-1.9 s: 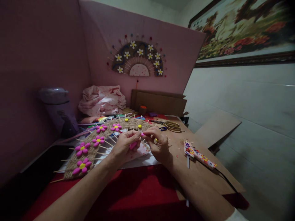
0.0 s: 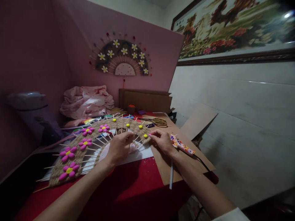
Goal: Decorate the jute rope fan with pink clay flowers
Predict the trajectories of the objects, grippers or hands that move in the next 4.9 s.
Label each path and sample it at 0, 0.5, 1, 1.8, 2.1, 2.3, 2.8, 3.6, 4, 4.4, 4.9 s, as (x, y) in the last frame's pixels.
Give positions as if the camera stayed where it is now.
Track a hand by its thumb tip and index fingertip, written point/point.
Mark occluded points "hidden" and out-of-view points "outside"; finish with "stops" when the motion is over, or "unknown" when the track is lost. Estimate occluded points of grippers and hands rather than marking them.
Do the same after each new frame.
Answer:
left hand: (134, 137)/(136, 138) (139, 143)/(140, 143) (138, 144)/(140, 146) stops
right hand: (149, 134)/(150, 136) (149, 137)/(149, 138) (149, 136)/(149, 138) (149, 136)/(148, 136) (154, 141)/(147, 136) (153, 143)/(146, 136) (153, 144)/(145, 136) (148, 136)/(148, 137) (146, 136)/(147, 137) (151, 142)/(145, 136) (151, 144)/(145, 137)

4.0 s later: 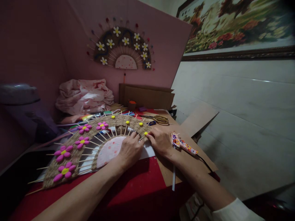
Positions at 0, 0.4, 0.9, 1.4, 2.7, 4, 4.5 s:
right hand: (148, 134)/(149, 136) (153, 141)/(146, 134) (153, 143)/(147, 136) (155, 142)/(148, 136) (138, 134)/(136, 129) (141, 135)/(137, 133) (138, 136)/(138, 136)

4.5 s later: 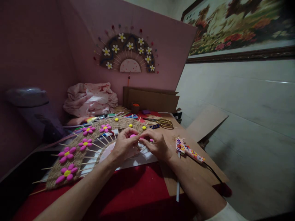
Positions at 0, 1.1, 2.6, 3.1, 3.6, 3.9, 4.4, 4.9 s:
pink clay lump: (133, 137) (132, 137) (134, 144) (134, 145) (134, 145) (136, 147) (135, 147) (134, 145)
left hand: (142, 136)/(137, 134) (142, 134)/(141, 136) (141, 131)/(137, 142) (143, 133)/(139, 144) (144, 135)/(144, 137) (143, 134)/(140, 142) stops
right hand: (140, 140)/(140, 140) (142, 136)/(141, 132) (143, 135)/(144, 135) (145, 135)/(141, 133) (144, 134)/(145, 134) (143, 138)/(142, 134) (142, 139)/(140, 134) (142, 137)/(142, 136)

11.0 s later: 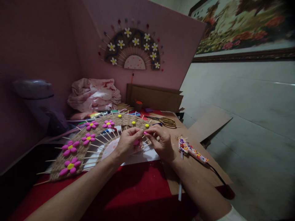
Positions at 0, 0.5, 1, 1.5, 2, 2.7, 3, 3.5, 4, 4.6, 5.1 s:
small pink clay petal: (146, 133) (145, 133) (145, 133) (146, 134) (149, 132) (155, 135) stops
left hand: (146, 129)/(143, 136) (146, 130)/(143, 137) (146, 129)/(143, 137) (146, 130)/(143, 137) (145, 128)/(143, 135) (143, 143)/(143, 143) (139, 135)/(142, 137) stops
right hand: (147, 134)/(145, 134) (147, 135)/(145, 133) (146, 136)/(145, 133) (147, 136)/(145, 134) (149, 131)/(148, 131) (155, 135)/(155, 136) (154, 136)/(154, 136) (154, 135)/(154, 137) (154, 136)/(153, 137) (158, 136)/(153, 138) (157, 131)/(155, 128)

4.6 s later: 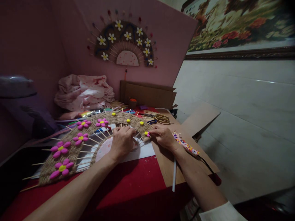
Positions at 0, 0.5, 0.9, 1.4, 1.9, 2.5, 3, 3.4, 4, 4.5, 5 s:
left hand: (132, 133)/(135, 136) (132, 133)/(135, 136) (132, 133)/(135, 136) (132, 133)/(135, 136) (132, 133)/(135, 136) (132, 133)/(135, 136) (132, 133)/(135, 136) (132, 133)/(135, 136) (133, 131)/(135, 134) (137, 129)/(135, 125) (135, 125)/(134, 121)
right hand: (152, 133)/(147, 135) (151, 128)/(150, 125) (148, 131)/(148, 127) (149, 130)/(148, 126) (151, 129)/(149, 126) (156, 131)/(149, 133) (158, 131)/(151, 132) (156, 132)/(149, 135) (158, 132)/(152, 133) (156, 129)/(151, 129) (133, 131)/(131, 126)

